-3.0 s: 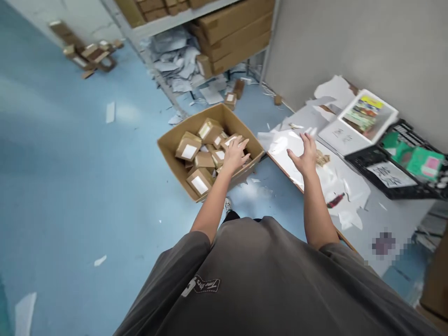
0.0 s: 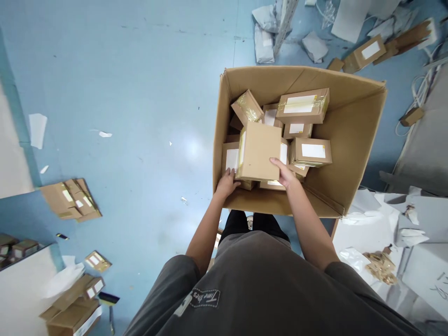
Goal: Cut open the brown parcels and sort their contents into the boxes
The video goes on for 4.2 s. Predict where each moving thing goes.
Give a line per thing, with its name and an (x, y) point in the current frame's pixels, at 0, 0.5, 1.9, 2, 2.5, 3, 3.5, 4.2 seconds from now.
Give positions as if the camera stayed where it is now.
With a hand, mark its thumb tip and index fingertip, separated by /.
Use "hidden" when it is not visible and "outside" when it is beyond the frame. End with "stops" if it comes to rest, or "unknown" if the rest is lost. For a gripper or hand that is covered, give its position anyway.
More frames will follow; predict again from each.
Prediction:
long brown parcel with yellow tape and white label: (303, 105) (303, 105) (303, 105) (303, 105) (295, 106) (291, 112) (304, 125) (379, 242)
chunky brown parcel with yellow tape: (260, 152) (235, 160) (239, 153) stops
brown parcel with white label: (247, 108) (247, 108) (244, 118) (244, 121) (244, 114) stops
left hand: (237, 184)/(235, 170) (232, 159)/(232, 150) (247, 136)/(246, 110) (248, 136)/(247, 111) (287, 123)/(294, 94) (284, 125)/(293, 96) (290, 135)/(313, 109) (370, 257)/(444, 279)
right hand: (268, 160)/(264, 157) (243, 164)/(251, 150) (255, 125)/(260, 116) (255, 127)/(263, 117) (294, 119)/(307, 96) (295, 115)/(305, 97) (312, 142)/(322, 115) (370, 268)/(431, 279)

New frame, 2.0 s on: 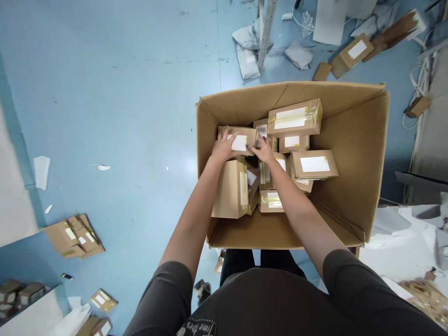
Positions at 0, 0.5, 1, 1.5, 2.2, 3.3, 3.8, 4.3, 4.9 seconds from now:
long brown parcel with yellow tape and white label: (295, 119) (294, 117) (292, 123) (309, 141) outside (408, 323) outside outside (412, 335)
left hand: (242, 157)/(238, 131) (282, 139)/(285, 108) (281, 140)/(285, 108) (287, 156)/(309, 125) (423, 325)/outside (388, 310)/(422, 318) (432, 276)/outside (435, 326)/outside (378, 319)/(416, 326)
right hand: (248, 147)/(257, 133) (289, 134)/(300, 108) (290, 130)/(298, 109) (314, 159)/(321, 129) (423, 331)/outside (383, 322)/(415, 318) (420, 283)/outside outside (387, 328)/outside

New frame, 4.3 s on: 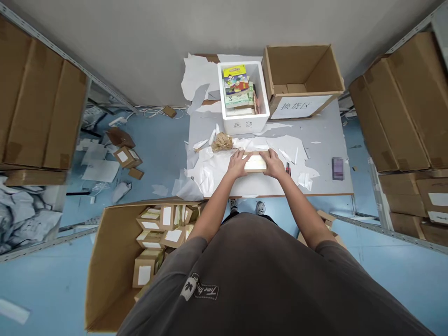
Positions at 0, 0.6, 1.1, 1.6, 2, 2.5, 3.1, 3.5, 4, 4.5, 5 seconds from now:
long brown parcel with yellow tape and white label: (255, 162) (267, 172) (266, 174) (267, 176) (266, 167) (268, 176) (265, 171) (269, 169) (264, 167) (262, 176) (261, 175)
left hand: (246, 175)/(252, 153) (261, 190)/(260, 171) (263, 192)/(265, 176) (263, 174)/(259, 163) (266, 173)/(260, 160) (263, 166)/(258, 155) (264, 192)/(263, 178) (264, 167)/(259, 157) (263, 181)/(261, 166) (259, 169)/(252, 159) (255, 186)/(258, 163)
right hand: (263, 173)/(259, 152) (269, 183)/(276, 167) (272, 192)/(271, 178) (270, 170)/(269, 161) (273, 173)/(272, 159) (275, 163)/(276, 152) (275, 189)/(270, 173) (278, 166)/(277, 155) (273, 180)/(268, 166) (271, 169)/(268, 158) (274, 170)/(274, 158)

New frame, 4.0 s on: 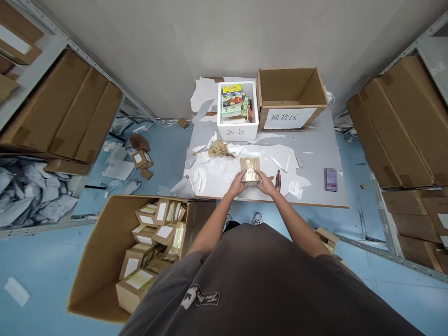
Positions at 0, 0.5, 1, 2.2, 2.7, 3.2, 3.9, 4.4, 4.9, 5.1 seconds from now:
long brown parcel with yellow tape and white label: (250, 170) (249, 180) (248, 178) (255, 177) (252, 179) (253, 178) (257, 179) (257, 178) (253, 176) (252, 178)
red and black utility knife: (278, 180) (278, 180) (278, 180) (258, 167) (253, 171) (257, 176) (268, 194) (276, 179) (272, 172) (269, 171)
left hand: (247, 183)/(247, 169) (246, 172)/(241, 163) (241, 189)/(246, 167) (256, 190)/(247, 169) (256, 186)/(247, 168) (256, 188)/(247, 168) (256, 188)/(248, 168) (258, 188)/(247, 169) (257, 188)/(261, 180) (257, 190)/(258, 182)
right hand: (257, 183)/(254, 169) (257, 173)/(256, 163) (259, 173)/(260, 163) (258, 170)/(258, 167) (249, 176)/(254, 170) (255, 187)/(258, 178) (269, 202)/(268, 197) (268, 183)/(275, 182) (263, 178)/(271, 175) (261, 177)/(268, 174)

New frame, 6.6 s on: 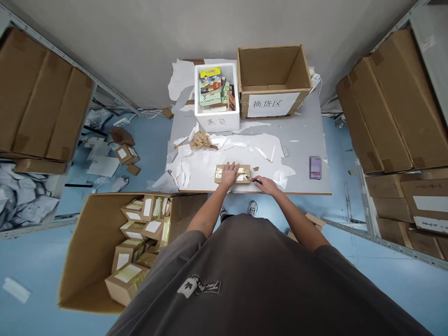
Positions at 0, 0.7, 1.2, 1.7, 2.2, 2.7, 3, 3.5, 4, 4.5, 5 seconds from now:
red and black utility knife: (256, 180) (255, 176) (260, 177) (254, 153) (255, 172) (253, 160) (256, 176) (255, 176) (256, 181) (257, 185) (263, 192)
left hand: (241, 175)/(239, 164) (241, 178)/(239, 168) (240, 176)/(238, 167) (238, 182)/(234, 172) (234, 183)/(240, 181) (242, 183)/(240, 170) (241, 183)/(239, 170) (241, 185)/(240, 171) (240, 186)/(240, 173) (239, 186)/(239, 174) (241, 178)/(238, 166)
right hand: (255, 182)/(254, 180) (254, 179)/(255, 175) (255, 177)/(260, 176) (245, 159)/(254, 157) (244, 177)/(253, 173) (246, 162)/(252, 161) (254, 177)/(254, 179) (253, 177)/(255, 179) (251, 179)/(255, 183) (250, 182)/(253, 185) (255, 186)/(258, 190)

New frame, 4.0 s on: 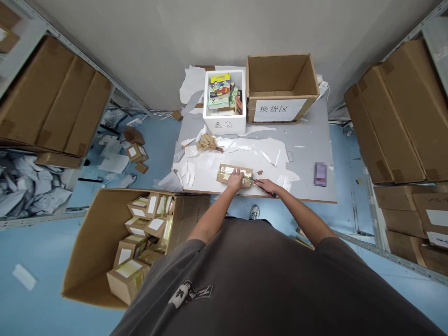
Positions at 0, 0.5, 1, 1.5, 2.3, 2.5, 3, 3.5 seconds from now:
red and black utility knife: (259, 184) (260, 188) (265, 195) (261, 186) (255, 181) (254, 178) (253, 178) (261, 175)
left hand: (243, 188)/(243, 175) (242, 188)/(242, 177) (244, 180)/(241, 168) (244, 179)/(241, 166) (243, 176)/(241, 169) stops
right hand: (254, 182)/(257, 186) (253, 185)/(256, 188) (258, 189)/(261, 193) (258, 184)/(257, 185) (255, 183)/(258, 181) (255, 183)/(257, 180) (255, 180)/(258, 178) (257, 177)/(260, 176)

